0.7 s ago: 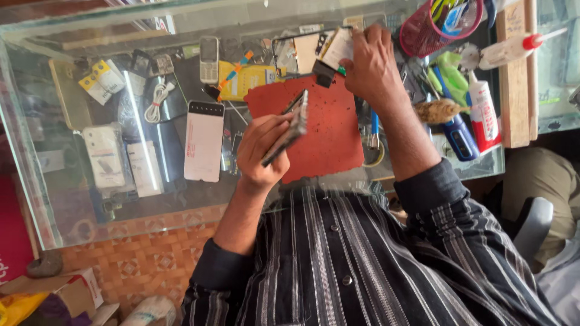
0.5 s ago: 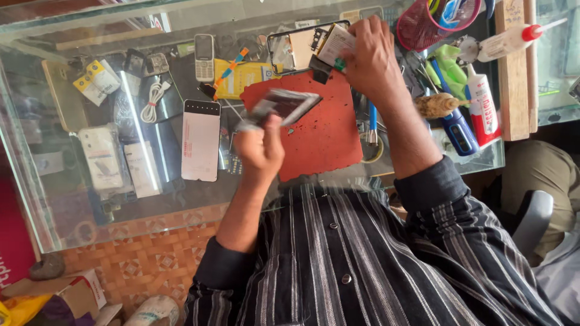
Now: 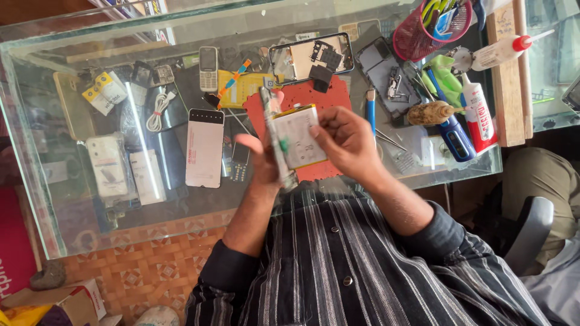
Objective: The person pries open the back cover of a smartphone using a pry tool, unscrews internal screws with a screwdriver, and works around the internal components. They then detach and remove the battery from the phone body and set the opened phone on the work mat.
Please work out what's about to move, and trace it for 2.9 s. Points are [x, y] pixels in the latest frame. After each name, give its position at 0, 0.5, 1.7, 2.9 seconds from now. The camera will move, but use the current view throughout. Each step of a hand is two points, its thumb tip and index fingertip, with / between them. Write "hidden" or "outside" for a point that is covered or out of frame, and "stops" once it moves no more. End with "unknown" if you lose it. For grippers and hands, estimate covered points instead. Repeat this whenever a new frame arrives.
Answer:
opened smartphone body: [276, 138] [295, 128] [322, 143] [315, 139]
white phone battery with yellow edges: [299, 137] [303, 140] [322, 158] [316, 147]
left hand: [237, 135]/[288, 104] [266, 121]/[301, 99] [328, 146]/[332, 128] [263, 129]/[261, 129]
right hand: [315, 130]/[316, 123] [321, 132]/[323, 118] [336, 131]/[342, 124] [319, 121]/[326, 102]

